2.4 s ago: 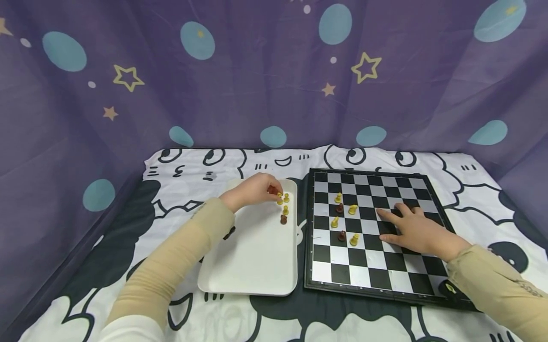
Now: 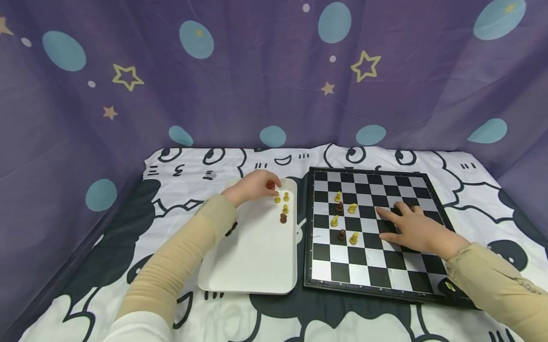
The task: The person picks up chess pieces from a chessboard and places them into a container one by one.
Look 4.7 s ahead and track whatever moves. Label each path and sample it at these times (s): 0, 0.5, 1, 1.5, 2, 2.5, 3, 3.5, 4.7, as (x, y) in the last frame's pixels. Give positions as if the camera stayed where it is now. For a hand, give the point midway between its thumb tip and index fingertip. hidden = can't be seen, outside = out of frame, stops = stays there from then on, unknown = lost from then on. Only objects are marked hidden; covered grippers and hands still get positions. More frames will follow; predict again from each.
left hand: (273, 191) (282, 195) (295, 200) (313, 201) (325, 193) (332, 193) stops

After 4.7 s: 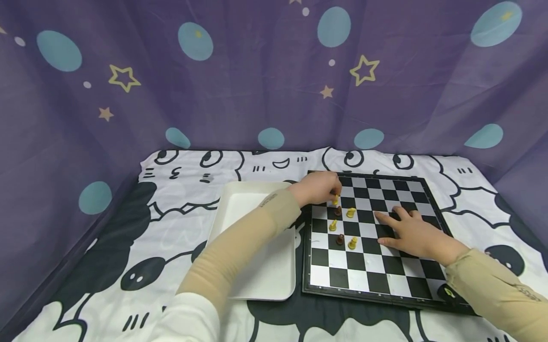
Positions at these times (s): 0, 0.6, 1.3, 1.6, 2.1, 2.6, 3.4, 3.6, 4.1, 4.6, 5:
yellow chess pawn: (336, 200) (328, 202) (324, 207) (313, 208) (300, 208) (286, 206) (277, 209) (277, 211) stops
left hand: (331, 200) (324, 203) (319, 207) (309, 207) (296, 209) (281, 204) (272, 209) stops

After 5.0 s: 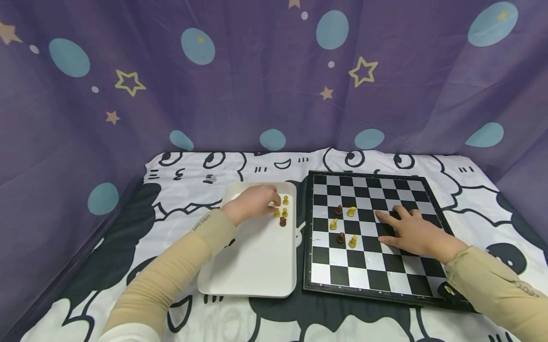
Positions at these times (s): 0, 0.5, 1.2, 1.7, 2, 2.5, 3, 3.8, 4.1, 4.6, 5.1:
left hand: (270, 210) (274, 205) (298, 203) (320, 201) (327, 202) (335, 206) (334, 209) (332, 210) (332, 210) (333, 208) (329, 209)

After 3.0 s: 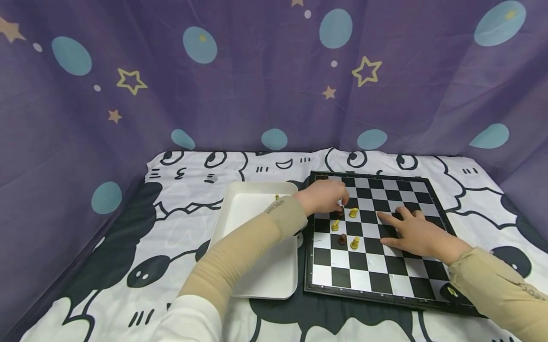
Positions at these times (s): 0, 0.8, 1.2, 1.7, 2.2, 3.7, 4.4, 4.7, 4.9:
dark brown chess pawn: (340, 211) (340, 211) (340, 211) (340, 211) (336, 211) (300, 209) (278, 215) (274, 219) (273, 222)
left hand: (335, 210) (334, 211) (334, 211) (335, 209) (331, 210) (296, 210) (271, 215) (268, 220) (266, 222)

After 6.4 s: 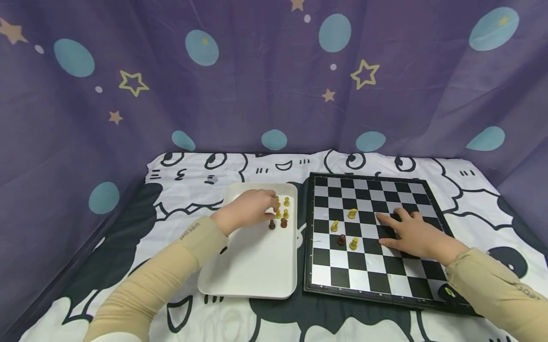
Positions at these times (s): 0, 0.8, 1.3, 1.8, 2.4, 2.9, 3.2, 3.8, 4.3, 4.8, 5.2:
yellow chess pawn: (335, 226) (335, 226) (335, 226) (335, 226) (335, 226) (335, 226) (335, 226) (334, 226) (337, 224) (328, 223) (318, 221)
left hand: (268, 216) (290, 211) (313, 213) (325, 221) (329, 225) (329, 226) (329, 226) (329, 226) (329, 225) (322, 224) (313, 221)

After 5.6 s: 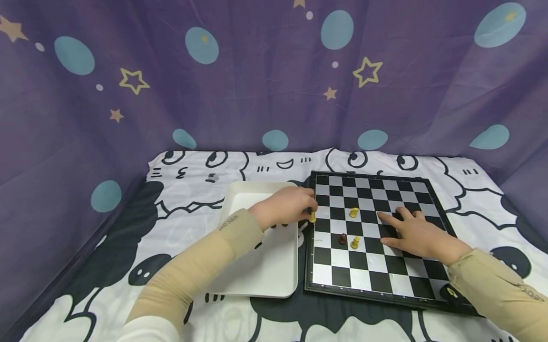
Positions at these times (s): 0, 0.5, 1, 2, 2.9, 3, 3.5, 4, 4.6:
yellow chess pawn: (313, 217) (295, 208) (277, 202) (269, 204) stops
left hand: (306, 218) (288, 210) (270, 202) (263, 203) (262, 204) (262, 204) (262, 204) (261, 201) (273, 198)

